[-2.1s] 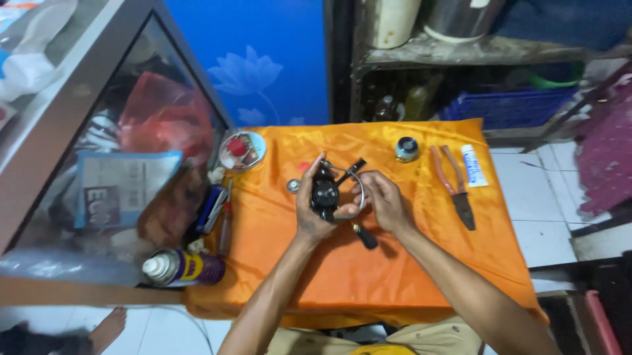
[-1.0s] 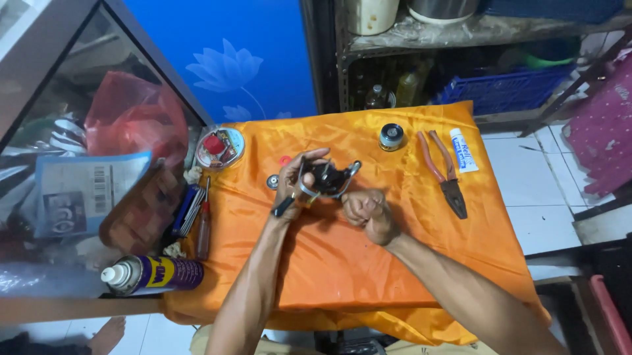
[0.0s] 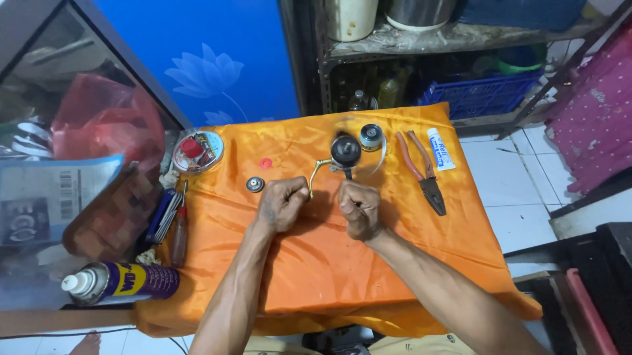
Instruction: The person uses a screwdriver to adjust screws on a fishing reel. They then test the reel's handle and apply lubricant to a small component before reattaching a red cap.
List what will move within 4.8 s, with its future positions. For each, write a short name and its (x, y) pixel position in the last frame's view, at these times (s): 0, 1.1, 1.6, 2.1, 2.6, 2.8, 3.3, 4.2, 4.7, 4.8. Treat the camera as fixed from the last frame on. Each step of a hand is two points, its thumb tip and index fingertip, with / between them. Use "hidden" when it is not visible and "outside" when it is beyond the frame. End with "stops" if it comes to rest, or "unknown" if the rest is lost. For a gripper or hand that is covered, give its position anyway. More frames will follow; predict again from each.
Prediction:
black spinning fishing reel: (345, 153) (321, 181) (329, 172) (353, 156) (361, 156) (351, 155) (357, 156) (343, 171) (339, 171) (353, 165)
left hand: (309, 188)/(301, 202) (269, 156)/(275, 168) (279, 169)/(278, 167) (307, 187)/(304, 198) (307, 175)/(304, 190) (303, 174)/(305, 189) (312, 182)/(307, 198) (289, 159)/(295, 173) (278, 156)/(286, 174) (298, 165)/(300, 183)
right hand: (340, 197)/(350, 215) (318, 250)/(347, 244) (327, 232)/(355, 235) (335, 213)/(358, 222) (335, 215)/(358, 223) (337, 211)/(360, 221) (336, 210)/(360, 221) (331, 233)/(357, 236) (333, 234)/(362, 237) (334, 223)/(365, 233)

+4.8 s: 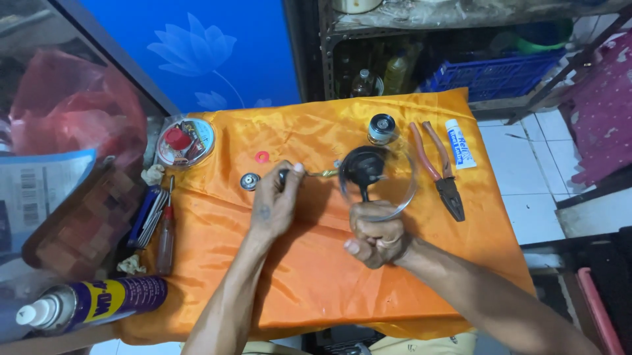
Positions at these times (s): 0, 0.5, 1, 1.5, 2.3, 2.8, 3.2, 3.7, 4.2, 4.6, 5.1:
black spinning fishing reel: (362, 168) (354, 173) (341, 179) (339, 179) (368, 168) (366, 170) (342, 182) (340, 181) (347, 174) (366, 171) (342, 178)
left hand: (298, 165)/(300, 185) (288, 160)/(296, 179) (271, 155)/(278, 181) (262, 164)/(278, 190) (305, 171)/(300, 199) (300, 169)/(295, 197) (271, 155)/(280, 178) (267, 154)/(280, 180) (267, 169)/(287, 193) (302, 170)/(300, 197) (270, 153)/(282, 177)
right hand: (340, 239)/(375, 247) (339, 244)/(372, 253) (341, 255)/(368, 256) (336, 251)/(367, 255) (341, 235)/(369, 245) (338, 242)/(368, 251) (337, 256)/(366, 260) (337, 254)/(367, 258) (337, 246)/(368, 251) stops

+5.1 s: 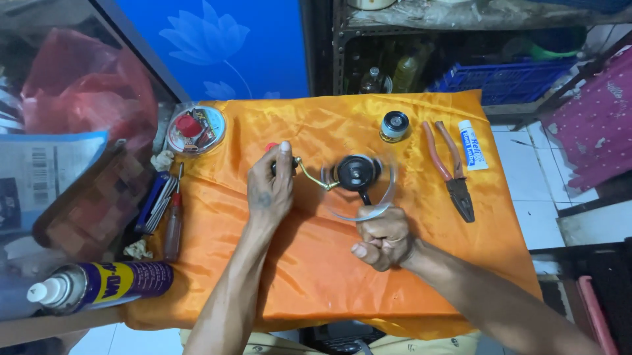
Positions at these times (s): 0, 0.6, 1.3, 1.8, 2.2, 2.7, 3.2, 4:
black spinning fishing reel: (355, 174) (358, 172) (360, 166) (368, 163) (384, 168) (358, 174) (364, 166) (334, 178)
left hand: (285, 145)/(295, 169) (288, 154)/(299, 171) (295, 164)/(303, 185) (315, 171)/(313, 195) (331, 171)/(321, 191) (295, 148)/(299, 164) (300, 159)/(308, 183) (276, 156)/(270, 141)
right hand: (351, 243)/(382, 249) (350, 239)/(380, 247) (346, 235)/(377, 242) (345, 226)/(379, 235) (351, 234)/(381, 245) (351, 242)/(380, 252) (345, 235)/(373, 247) (336, 220)/(364, 232)

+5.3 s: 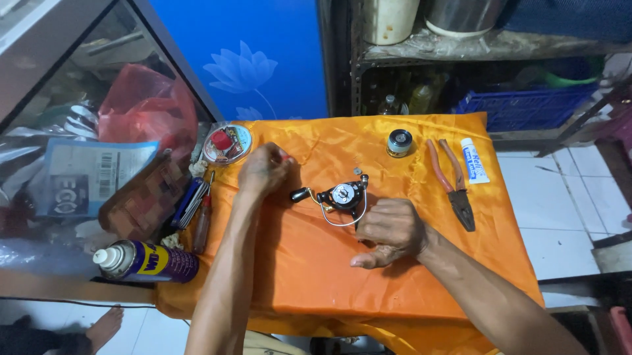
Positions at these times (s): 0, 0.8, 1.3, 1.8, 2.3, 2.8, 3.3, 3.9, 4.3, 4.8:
small round dark reel part: hidden (282, 177) (333, 200) (348, 201) (354, 203) (352, 206) (341, 220) (305, 230) (296, 233) (300, 236)
small red ring cap: (284, 155) (283, 181) (328, 205) (345, 206) (330, 202) (299, 216) (291, 221) stops
white and blue lubricant tube: (475, 162) (475, 162) (475, 162) (475, 162) (475, 162) (475, 162) (475, 162) (468, 156) (463, 153) (466, 175)
left hand: (292, 162)/(283, 161) (288, 186)/(278, 172) (338, 212)/(333, 185) (345, 207)/(338, 201) (326, 200)/(324, 200) (300, 222)/(290, 220) (288, 214)/(286, 205) (292, 225)/(314, 204) (275, 226)/(305, 208) (283, 228)/(310, 212)
right hand: (351, 264)/(363, 242) (352, 247)/(363, 238) (345, 233)/(346, 211) (352, 216)/(357, 198) (351, 216)/(360, 207) (343, 218)/(358, 205) (332, 237)/(348, 217) (411, 161)/(417, 154) (447, 146)/(469, 151) (450, 175)/(471, 162)

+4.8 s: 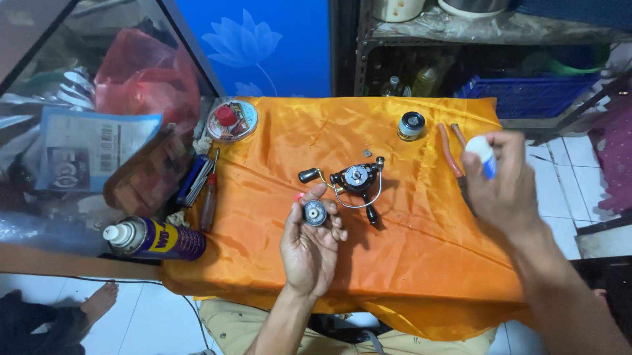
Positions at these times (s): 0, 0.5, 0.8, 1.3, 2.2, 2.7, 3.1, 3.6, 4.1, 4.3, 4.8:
small round dark reel part: (314, 213) (335, 224) (340, 228) (333, 231) (352, 238) (356, 240) (358, 240) stops
white and blue lubricant tube: (482, 157) (374, 256) (369, 257) (363, 268) (371, 243) (370, 244) (371, 242) (374, 239) (377, 236) (402, 235) (403, 264)
small white tube cap: hidden (355, 251) (354, 253) (346, 257) (356, 272) (358, 275) (360, 274) (362, 274) (360, 273) stops
left hand: (296, 205)/(324, 189) (317, 219)/(341, 201) (321, 222)/(345, 205) (319, 224)/(334, 212) (334, 231)/(361, 225) (337, 232)/(363, 226) (338, 232)/(365, 227) (342, 230)/(367, 228) (341, 230)/(362, 227) (338, 226)/(359, 223) (342, 223)/(365, 222)
right hand: (467, 156)/(487, 144) (356, 269)/(369, 236) (361, 259)/(355, 241) (364, 281)/(352, 242) (367, 226)/(375, 226) (367, 226)/(365, 222) (369, 224)/(378, 227) (370, 222)/(397, 231) (377, 221)/(394, 224) (379, 240)/(404, 229) (383, 302)/(372, 238)

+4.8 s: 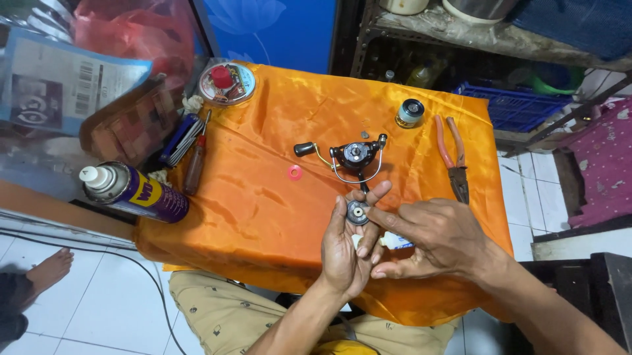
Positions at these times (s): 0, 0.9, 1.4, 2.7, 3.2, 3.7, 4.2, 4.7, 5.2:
small round dark reel part: (358, 212) (363, 212) (366, 213) (367, 215) (360, 214) (370, 223) (369, 223) (370, 221) (356, 213)
white and blue lubricant tube: (399, 241) (402, 248) (405, 249) (393, 244) (404, 242) (373, 218) (381, 228) (389, 238) (398, 248)
small white tube cap: (357, 241) (363, 244) (362, 242) (362, 245) (354, 245) (361, 253) (363, 253) (364, 252) (353, 245)
left hand: (339, 197)/(364, 197) (334, 200)/(366, 201) (346, 199)/(369, 200) (342, 196)/(386, 183) (317, 200)/(372, 197) (334, 205)/(387, 216) (338, 206)/(375, 222) (353, 207)/(380, 222) (314, 204)/(371, 182)
right hand: (375, 276)/(369, 213) (380, 282)/(367, 216) (382, 281)/(373, 220) (369, 275)/(362, 214) (385, 267)/(387, 226) (368, 201)/(394, 207) (360, 208)/(391, 206) (361, 202)/(394, 205) (373, 261)/(364, 202)

